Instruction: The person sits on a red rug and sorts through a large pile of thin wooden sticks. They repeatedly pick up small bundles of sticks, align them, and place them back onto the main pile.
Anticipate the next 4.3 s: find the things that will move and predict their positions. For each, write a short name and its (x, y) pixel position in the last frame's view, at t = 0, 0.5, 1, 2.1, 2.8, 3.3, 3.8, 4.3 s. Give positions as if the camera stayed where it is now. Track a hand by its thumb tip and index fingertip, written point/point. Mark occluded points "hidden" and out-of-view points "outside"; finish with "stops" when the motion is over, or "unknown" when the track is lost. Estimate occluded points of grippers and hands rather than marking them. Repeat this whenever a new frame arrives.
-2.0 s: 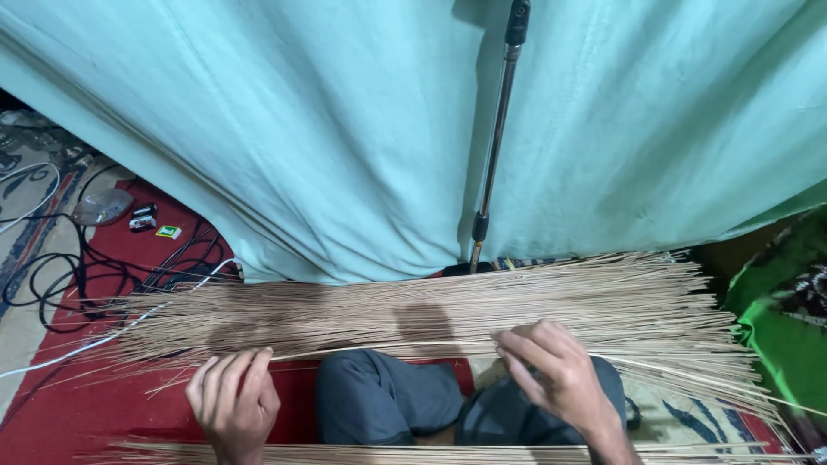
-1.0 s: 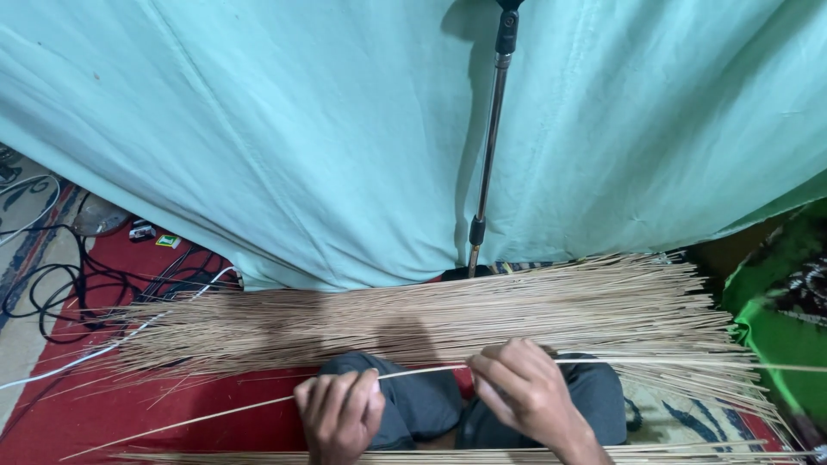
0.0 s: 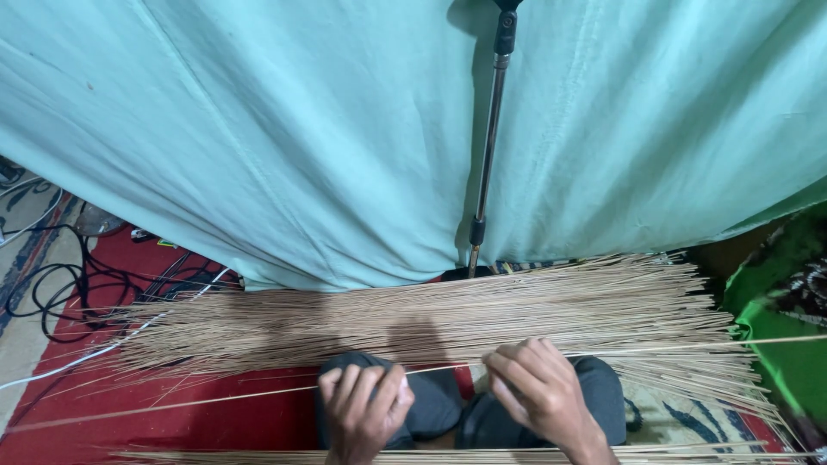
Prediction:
thin wooden stick: (420, 371) (406, 372) (369, 378) (299, 378) (272, 381) (297, 375) (311, 372) (360, 367)
left hand: (401, 377)/(403, 368) (419, 377)/(420, 367) (419, 374)/(419, 370) (400, 361)/(401, 365) (444, 372)/(446, 372) (411, 364)/(406, 364) (417, 361)/(417, 363) (405, 359)/(407, 357)
right hand: (488, 374)/(487, 359) (487, 372)/(485, 362) (497, 372)/(496, 359) (526, 361)/(525, 348) (484, 378)/(483, 366) (528, 366)/(527, 350) (520, 364)/(521, 349) (537, 357)/(540, 343)

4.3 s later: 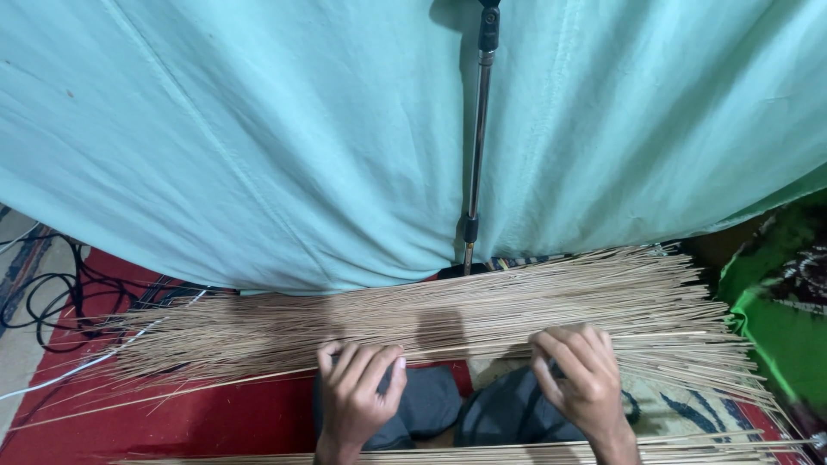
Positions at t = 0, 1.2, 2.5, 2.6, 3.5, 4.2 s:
thin wooden stick: (355, 366) (427, 358) (502, 361) (506, 362) (522, 366) (530, 357)
left hand: (400, 357)/(402, 355) (395, 358)/(400, 361) (421, 368)/(426, 370) (420, 367)/(425, 370) (421, 371)/(427, 373) (394, 360)/(402, 365)
right hand: (533, 351)/(534, 337) (532, 350)/(535, 340) (478, 371)/(481, 362) (479, 371)/(482, 362) (468, 377)/(470, 364) (475, 369)/(477, 358)

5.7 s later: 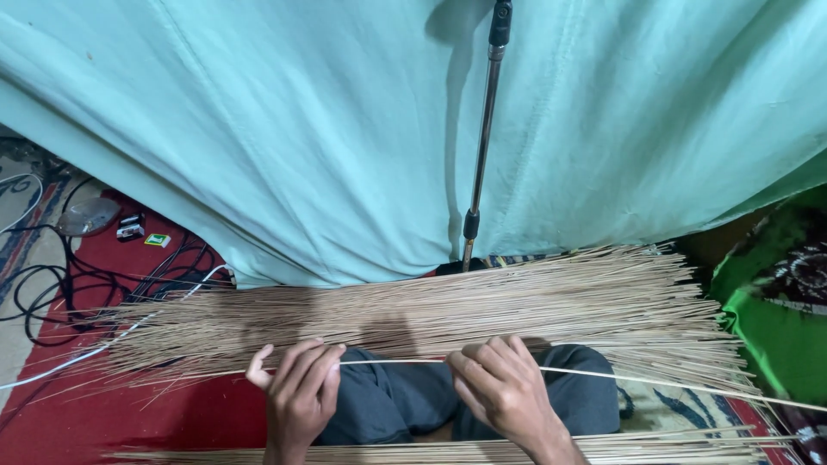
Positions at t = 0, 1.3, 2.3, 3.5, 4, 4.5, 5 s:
thin wooden stick: (510, 366) (466, 358) (410, 358) (314, 374) (298, 372) (285, 379) (306, 371)
left hand: (335, 360)/(345, 352) (386, 362)/(392, 362) (391, 359)/(396, 364) (441, 364)/(445, 358) (413, 354)/(416, 359) (462, 361)/(463, 369) (440, 360)/(439, 357)
right hand: (449, 366)/(449, 356) (477, 365)/(478, 354) (511, 360)/(512, 346) (494, 362)/(495, 349) (513, 356)/(514, 342) (479, 371)/(480, 358) (511, 362)/(507, 346)

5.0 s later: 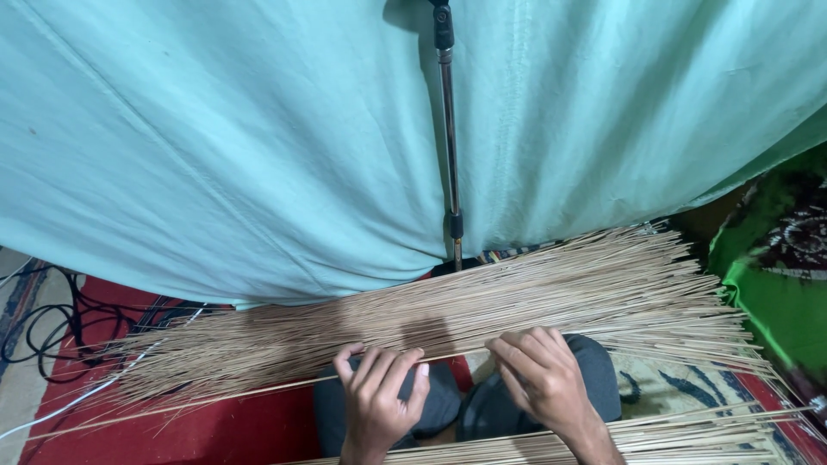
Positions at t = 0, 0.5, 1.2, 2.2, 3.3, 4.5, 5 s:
thin wooden stick: (291, 385) (330, 389) (374, 372) (446, 383) (489, 396) (476, 453) hidden
left hand: (422, 363)/(423, 359) (425, 364)/(423, 370) (397, 367)/(397, 372) (423, 385)/(426, 391) (290, 431)/(295, 426) (274, 464)/(271, 463) (398, 345)/(402, 344)
right hand: (495, 358)/(490, 342) (493, 357)/(493, 345) (516, 353)/(513, 339) (485, 385)/(482, 367) (565, 404)/(563, 388) (617, 429)/(607, 418) (495, 328)/(491, 322)

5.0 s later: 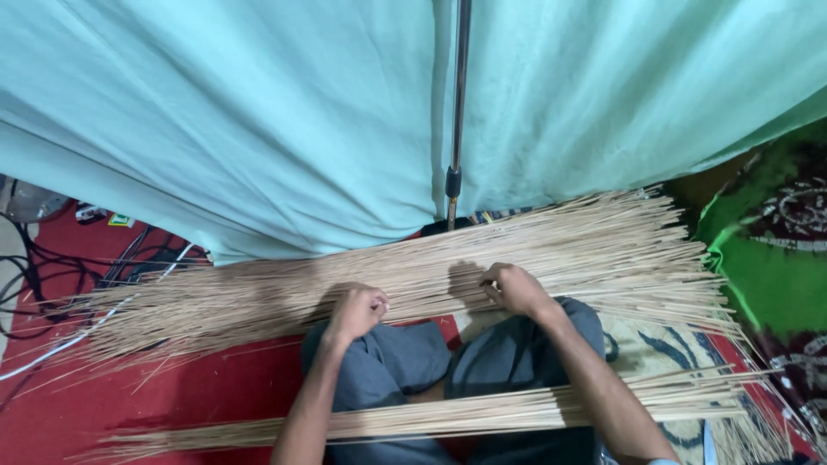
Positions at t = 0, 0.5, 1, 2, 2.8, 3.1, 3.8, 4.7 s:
thin wooden stick: hidden hidden hidden hidden hidden (432, 249) (466, 326) (487, 342)
left hand: (384, 305)/(388, 304) (388, 283)/(388, 272) (391, 283)/(394, 277) (393, 288)/(402, 283) (385, 285)/(390, 282) (337, 279)/(338, 264) (139, 369)/(159, 356) (219, 387)/(219, 370)
right hand: (485, 290)/(480, 284) (472, 275)/(458, 254) (472, 276)/(463, 266) (469, 285)/(457, 271) (464, 280)/(454, 270) (484, 245)/(474, 238) (552, 321)/(548, 304) (353, 373)/(355, 363)

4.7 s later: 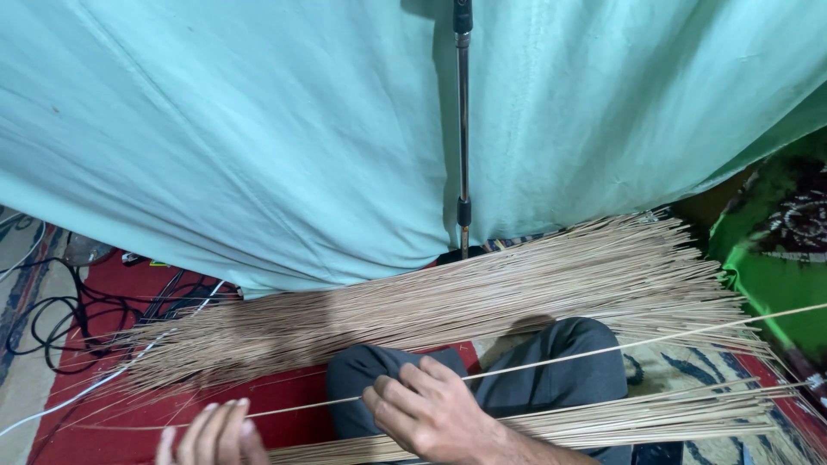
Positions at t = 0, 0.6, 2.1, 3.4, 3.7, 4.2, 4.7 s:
thin wooden stick: (498, 372) (475, 367) (386, 391) (341, 414) (300, 415) (295, 406) (276, 426)
left hand: (240, 421)/(241, 404) (282, 424)/(283, 403) (419, 395)/(419, 374) (445, 390)/(442, 379) (378, 391)/(381, 382) (427, 384)/(422, 365) (411, 393)/(409, 382)
right hand: (367, 400)/(369, 391) (431, 388)/(430, 370) (463, 383)/(462, 368) (463, 391)/(459, 373) (513, 356)/(514, 343) (471, 375)/(474, 360) (495, 370)/(489, 352)

